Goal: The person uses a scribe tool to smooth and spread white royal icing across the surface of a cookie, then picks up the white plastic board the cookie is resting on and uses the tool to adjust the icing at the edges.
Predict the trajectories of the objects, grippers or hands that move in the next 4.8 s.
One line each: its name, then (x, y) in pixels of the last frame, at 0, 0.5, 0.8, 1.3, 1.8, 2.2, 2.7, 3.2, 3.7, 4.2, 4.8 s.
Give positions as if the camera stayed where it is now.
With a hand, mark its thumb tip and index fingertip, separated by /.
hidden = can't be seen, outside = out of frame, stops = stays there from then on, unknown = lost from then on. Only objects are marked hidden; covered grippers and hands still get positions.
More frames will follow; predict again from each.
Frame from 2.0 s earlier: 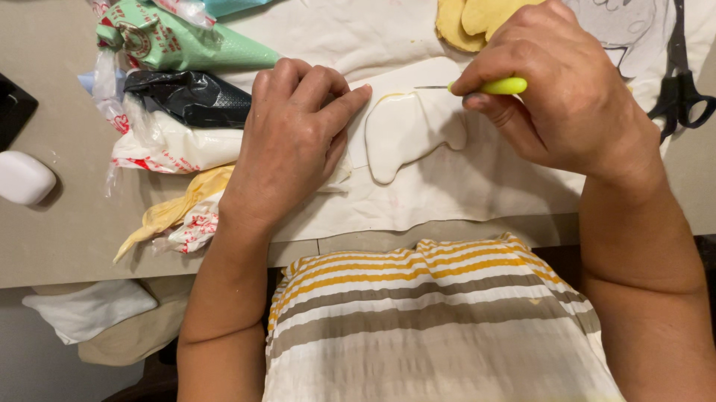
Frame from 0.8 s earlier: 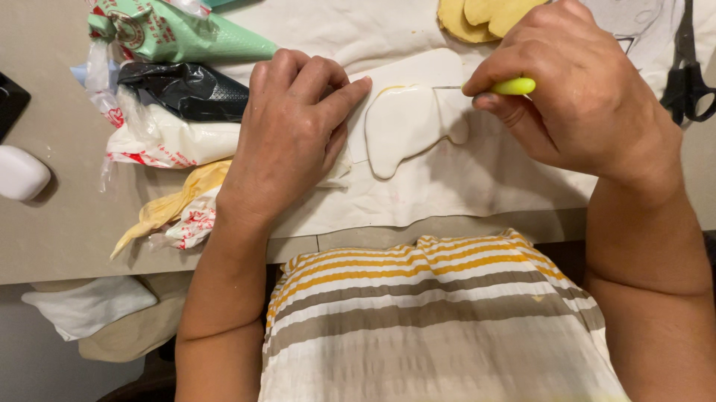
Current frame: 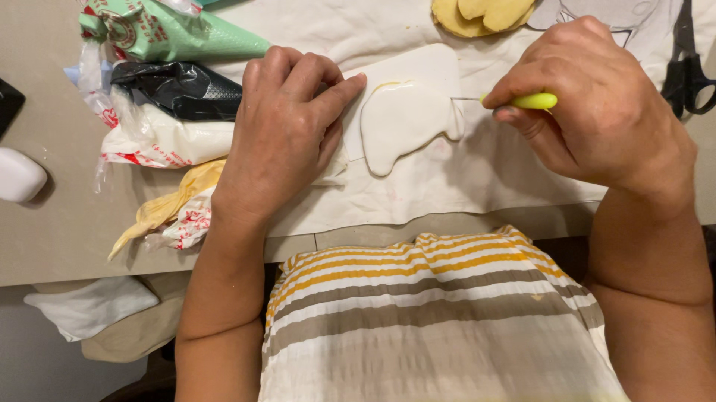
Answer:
yellow-green handled scribe tool: (503, 100) (513, 119) (568, 151) (373, 173) (560, 158) (526, 113) (511, 128) (505, 191) (440, 209) (508, 175) (509, 95)
folded white tissue: (333, 171) (333, 171) (333, 171) (316, 159) (326, 144) (334, 152) (331, 154) (317, 158) (313, 146) (325, 139) (328, 139)
left hand: (348, 110)/(358, 85) (343, 112)/(357, 85) (339, 113)/(352, 86) (314, 183)/(299, 146) (329, 161)/(306, 123) (324, 126)/(327, 104) (317, 115)/(321, 100) (303, 130)/(288, 115) (296, 154)/(279, 139) (315, 131)/(310, 128) (315, 129)/(321, 91)
right hand: (496, 103)/(502, 93) (507, 122)/(511, 113) (556, 150)/(555, 142) (373, 186)/(370, 171) (505, 183)/(512, 164) (512, 109)/(530, 102) (483, 132)/(507, 118) (490, 211)/(498, 190) (431, 232)/(434, 212) (509, 194)/(523, 163) (531, 119)/(528, 117)

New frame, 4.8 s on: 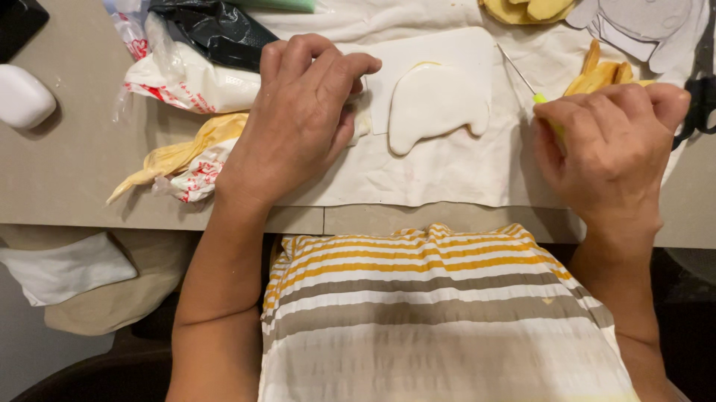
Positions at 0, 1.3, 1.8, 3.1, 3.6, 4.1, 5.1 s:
yellow-green handled scribe tool: (540, 102) (523, 115) (523, 115) (522, 154) outside (690, 99) outside
white iced cookie: (434, 103) (429, 117) (432, 121) outside outside outside outside
white plastic board: (428, 76) (429, 85) (429, 87) outside outside outside outside
left hand: (346, 110)/(364, 69) (380, 60)/(376, 49) (375, 53)/(377, 48) outside outside outside (628, 8)/outside
right hand: (557, 128)/(555, 126) (510, 179)/(508, 149) (577, 80)/(568, 58) (517, 154)/(538, 151) outside (696, 108)/outside outside

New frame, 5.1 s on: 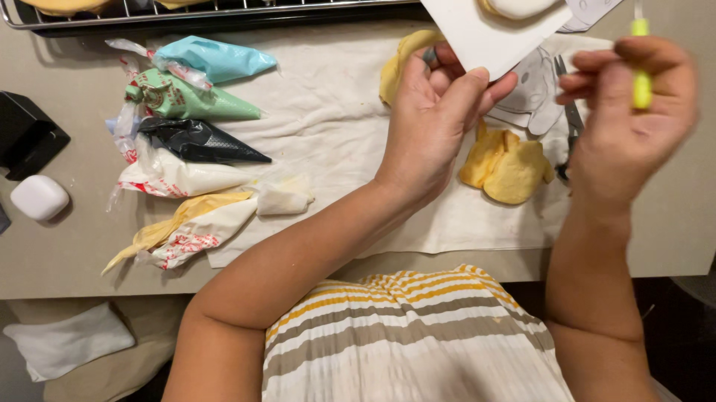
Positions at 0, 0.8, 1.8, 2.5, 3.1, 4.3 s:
yellow-green handled scribe tool: (640, 39) (556, 32) (620, 84) (547, 111) outside (542, 220)
white iced cookie: (520, 6) (484, 9) (469, 6) outside (463, 66) (401, 86)
white plastic board: (498, 25) (456, 34) (460, 27) (460, 16) (426, 71) (367, 87)
left hand: (478, 71)/(471, 54) (379, 47)/(400, 29) (419, 56)/(419, 46) (417, 51)/(412, 35) (376, 35)/(398, 25) (318, 40)/(348, 28)
right hand: (625, 62)/(631, 51) (534, 44)/(566, 28) (643, 98)/(645, 71) (553, 121)/(566, 123) (698, 139)/(679, 138) (555, 239)/(604, 224)

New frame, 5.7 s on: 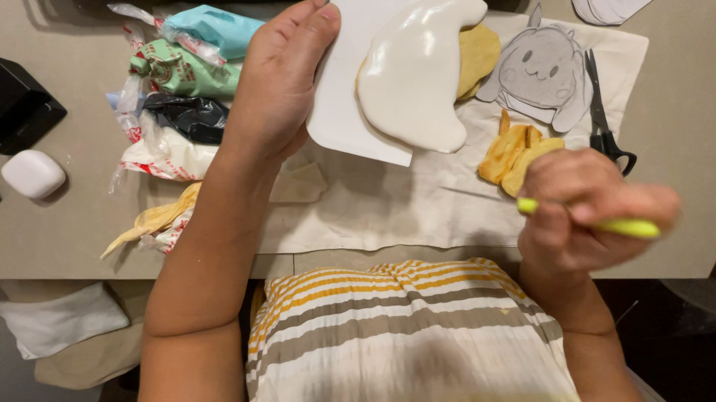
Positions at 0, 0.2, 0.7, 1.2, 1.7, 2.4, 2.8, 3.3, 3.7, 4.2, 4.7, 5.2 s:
yellow-green handled scribe tool: (543, 209) (458, 172) (519, 150) (569, 134) (706, 119) (707, 123) (557, 79) (538, 137) (595, 99) (508, 106) (505, 100) (518, 90)
white iced cookie: (412, 76) (392, 78) (380, 106) (416, 88) (516, 38) (508, 17) (504, 6) (494, 8) (485, 0) (480, 0) outside outside
white plastic board: (367, 78) (347, 78) (346, 93) (374, 85) (482, 57) (498, 20) (486, 22) (481, 29) (479, 19) (475, 20) (475, 20) (485, 27)
paper bunny drawing cutout: (537, 71) (537, 71) (537, 71) (537, 71) (537, 71) (537, 71) (534, 101) (540, 87) stops
left hand: (329, 10)/(359, 20) (303, 9)/(335, 15) (304, 16)/(336, 30) (340, 16)/(378, 27) (424, 52)/(436, 35) (459, 18)/(465, 6) (447, 23)/(454, 7) (445, 51)/(443, 30) (449, 53)/(444, 34) (445, 54)/(440, 36) (447, 55)/(446, 36) (453, 53)/(456, 38)
right hand: (541, 211)/(577, 204) (449, 169)/(472, 157) (504, 131)/(504, 128) (588, 158)/(570, 145) (709, 156)/(696, 114) (679, 117)/(680, 96) (556, 85)/(555, 74) (541, 147)/(538, 132) (592, 109)/(600, 107) (504, 124)/(507, 118) (501, 119)/(504, 113) (508, 101)/(522, 106)

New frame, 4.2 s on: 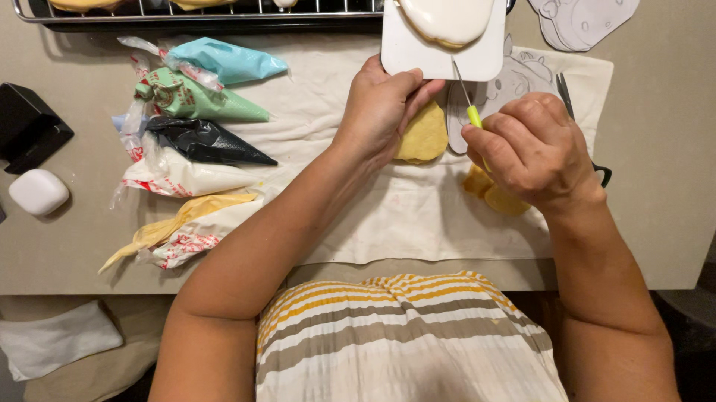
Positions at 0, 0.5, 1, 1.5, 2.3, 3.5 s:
yellow-green handled scribe tool: (473, 115) (470, 109) (478, 99) (482, 84) (473, 70) (451, 197)
white plastic board: (443, 36) (443, 36) (453, 42) (448, 53) (413, 80) (352, 195)
left hand: (417, 69)/(413, 52) (418, 69)/(419, 52) (423, 68)/(427, 54) (419, 81)/(426, 73) (381, 110)/(389, 97) (333, 197)/(318, 146)
right hand: (473, 133)/(472, 127) (470, 128)/(469, 122) (471, 110)/(483, 115) (482, 98)/(483, 96) (481, 85)/(481, 88) (470, 217)/(478, 192)

